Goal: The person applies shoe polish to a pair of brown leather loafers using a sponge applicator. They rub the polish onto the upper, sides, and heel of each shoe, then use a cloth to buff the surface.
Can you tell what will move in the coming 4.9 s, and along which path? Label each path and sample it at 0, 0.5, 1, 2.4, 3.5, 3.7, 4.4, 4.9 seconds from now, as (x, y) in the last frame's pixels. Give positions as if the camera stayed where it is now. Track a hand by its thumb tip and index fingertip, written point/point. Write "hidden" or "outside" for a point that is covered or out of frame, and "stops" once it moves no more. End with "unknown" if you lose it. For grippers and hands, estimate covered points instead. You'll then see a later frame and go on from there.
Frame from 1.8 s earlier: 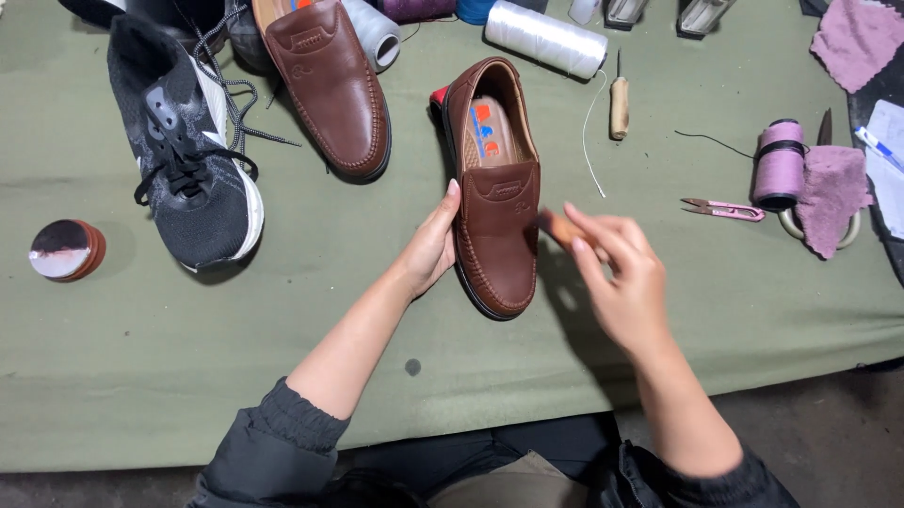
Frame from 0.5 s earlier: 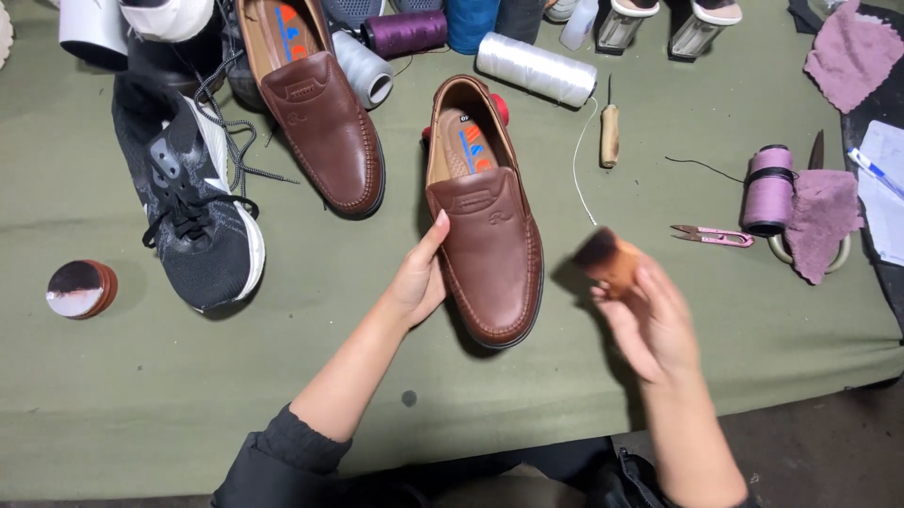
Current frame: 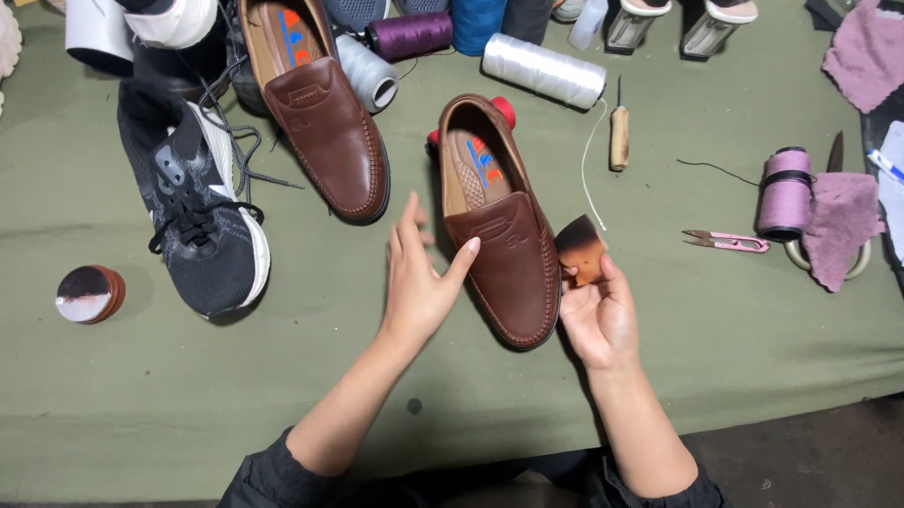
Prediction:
brown leather loafer: (499, 226) (490, 228) (487, 226) (465, 232) (508, 260) (483, 272) (464, 288) (490, 274)
orange polish sponge: (581, 251) (550, 257) (549, 267) (518, 256) (594, 225) (578, 275) (602, 319) (626, 270)
left hand: (477, 248)/(413, 201) (479, 232)/(468, 224) (469, 232)/(458, 226) (454, 238)/(435, 234) (511, 230)/(467, 265) (475, 248)/(434, 280) (480, 307)/(475, 298) (512, 306)/(513, 294)
right hand: (603, 256)/(593, 248) (564, 275)/(567, 252) (565, 292)/(555, 272) (530, 285)/(518, 260) (619, 263)/(595, 243) (599, 311)/(566, 289) (581, 309)/(590, 289) (607, 267)/(628, 250)

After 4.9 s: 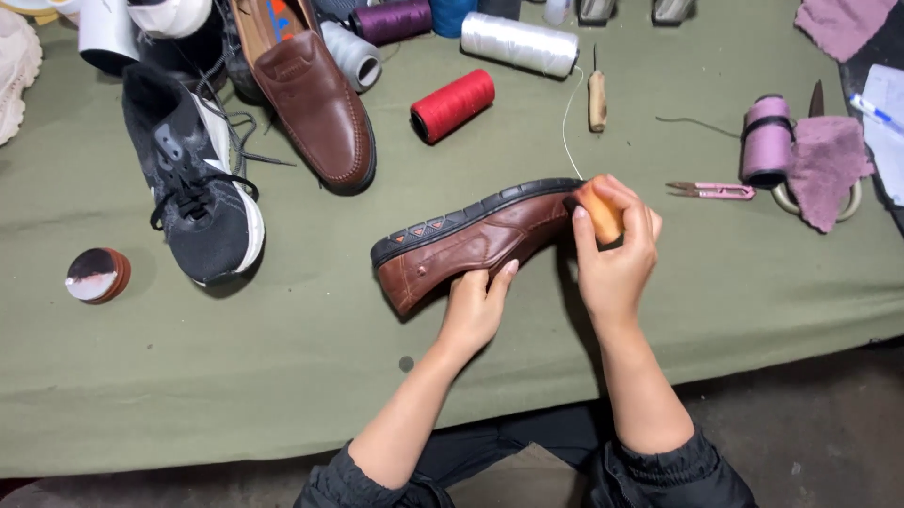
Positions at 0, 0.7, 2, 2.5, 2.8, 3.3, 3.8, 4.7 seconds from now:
orange polish sponge: (597, 212) (592, 219) (588, 220) (577, 226) (589, 224) (590, 229) (593, 225) (599, 227)
left hand: (501, 275)/(502, 265) (525, 232)/(511, 234) (497, 217)/(529, 220) (502, 219)/(533, 220) (500, 225)/(527, 225) (501, 225)/(527, 227) (503, 228)/(527, 226) (512, 228)/(530, 219)
right hand: (579, 210)/(597, 191) (578, 212)/(583, 205) (569, 216)/(575, 215) (564, 224)/(567, 224) (575, 219)/(579, 220) (574, 226)/(578, 227) (578, 222)/(584, 223) (592, 223)/(597, 222)

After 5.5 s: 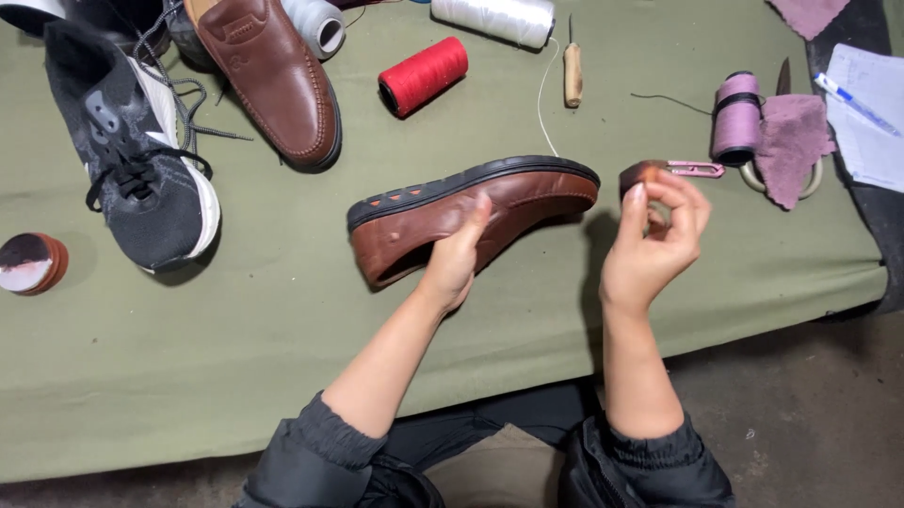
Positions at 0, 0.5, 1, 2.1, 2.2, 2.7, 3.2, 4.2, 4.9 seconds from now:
brown leather loafer: (466, 219) (407, 229) (410, 232) (409, 231) (410, 230) stops
orange polish sponge: (643, 181) (565, 182) (528, 179) (530, 197) (531, 199) (539, 188) (532, 197) (536, 200) (551, 204)
left hand: (480, 194)/(494, 178) (427, 220)/(445, 208) (441, 231)/(462, 212) (455, 213)/(477, 200) (452, 214)/(473, 203) (458, 213)/(479, 202) (459, 212)/(479, 204) (460, 212)/(476, 196) (455, 217)/(469, 201)
right hand: (636, 188)/(641, 192) (576, 180)/(576, 185) (538, 177)/(537, 180) (515, 189)/(520, 193) (513, 193)/(519, 196) (527, 189)/(533, 191) (512, 199)/(518, 203) (516, 204)/(523, 205) (535, 190)/(538, 184)

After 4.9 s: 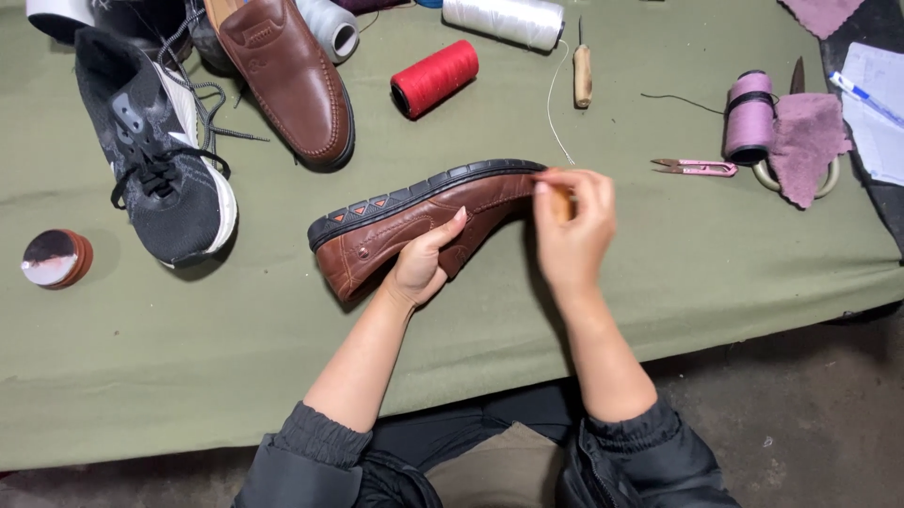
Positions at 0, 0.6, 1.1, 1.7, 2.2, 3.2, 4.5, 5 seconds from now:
brown leather loafer: (424, 223) (418, 228) (422, 216) (361, 195) (375, 239) (345, 222) stops
orange polish sponge: (558, 200) (501, 203) (608, 198) (628, 202) (427, 203) (370, 174) (376, 182) (377, 184)
pink thread snips: (696, 167) (696, 167) (696, 167) (696, 167) (696, 167) (679, 177) (588, 46) (588, 46)
pink thread spool with black band: (749, 116) (749, 116) (749, 116) (749, 116) (749, 116) (749, 116) (747, 89) (638, 25)
left hand: (463, 214)/(477, 199) (481, 222)/(487, 199) (452, 200)/(464, 193) (252, 133)/(369, 123) (401, 204)/(400, 190) (356, 190)/(355, 168) (358, 194)/(357, 176) (358, 194)/(360, 180)
right hand: (543, 187)/(545, 180) (484, 190)/(483, 191) (608, 205)/(614, 199) (639, 202)/(644, 201) (470, 213)/(466, 197) (674, 176)/(683, 173) (715, 99)/(757, 78) (618, 49)/(650, 23)

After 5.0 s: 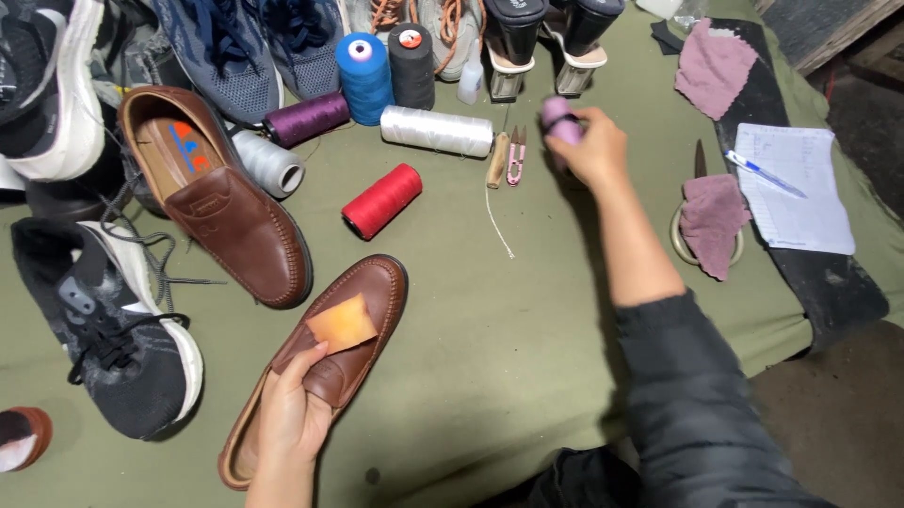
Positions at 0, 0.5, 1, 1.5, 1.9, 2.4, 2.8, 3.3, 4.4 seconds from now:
brown leather loafer: (322, 370) (324, 368) (259, 367) (233, 390) (246, 415) (276, 384) (301, 375) (293, 399) (343, 389)
orange polish sponge: (342, 325) (346, 325) (255, 356) (219, 374) (243, 393) (278, 365) (316, 351) (302, 375) (364, 380)
pink thread spool with black band: (561, 123) (537, 99) stops
pink cloth: (713, 220) (707, 192) (400, 323) (792, 436) (452, 305) (668, 309) (777, 433) (515, 222) (692, 288)
left hand: (326, 343)/(324, 320) (330, 344)/(329, 318) (250, 382)/(230, 333) (211, 412)/(186, 367) (228, 432)/(204, 390) (266, 398)/(248, 349) (303, 376)/(293, 331) (290, 398)/(280, 353) (340, 397)/(339, 369)
right hand: (546, 142)/(571, 116) (689, 185)/(731, 174) (413, 372)/(396, 338) (793, 460)/(811, 468) (447, 344)/(426, 325) (653, 294)/(635, 279) (818, 403)/(812, 377) (473, 219)/(472, 221) (693, 224)/(732, 216)

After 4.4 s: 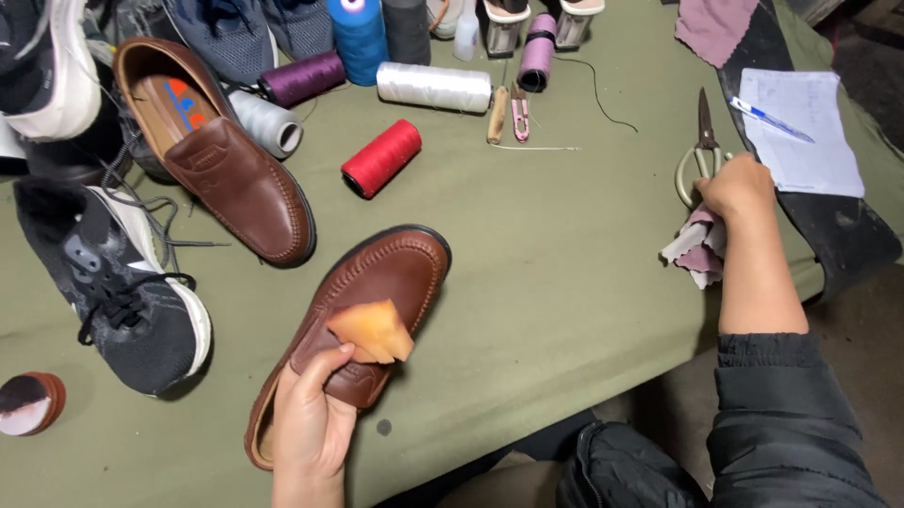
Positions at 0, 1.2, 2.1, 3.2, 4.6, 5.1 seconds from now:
brown leather loafer: (350, 339) (381, 323) (390, 325) (390, 324) (386, 321) (387, 317)
orange polish sponge: (371, 330) (423, 302) (440, 306) (442, 299) (426, 292) (426, 289)
pink cloth: (698, 244) (664, 46) (789, 275) (767, 230) (741, 390) (585, 303)
large metal scissors: (708, 155) (557, 94) stops
left hand: (348, 346)/(346, 321) (403, 311)/(399, 289) (419, 311)/(421, 285) (420, 309)/(422, 287) (406, 306)/(404, 281) (407, 304)/(404, 279)
right hand: (697, 181)/(737, 171) (681, 3)/outside (813, 269)/(819, 271) (775, 260)/(773, 256) (756, 378)/(745, 370) (544, 298)/(556, 271)

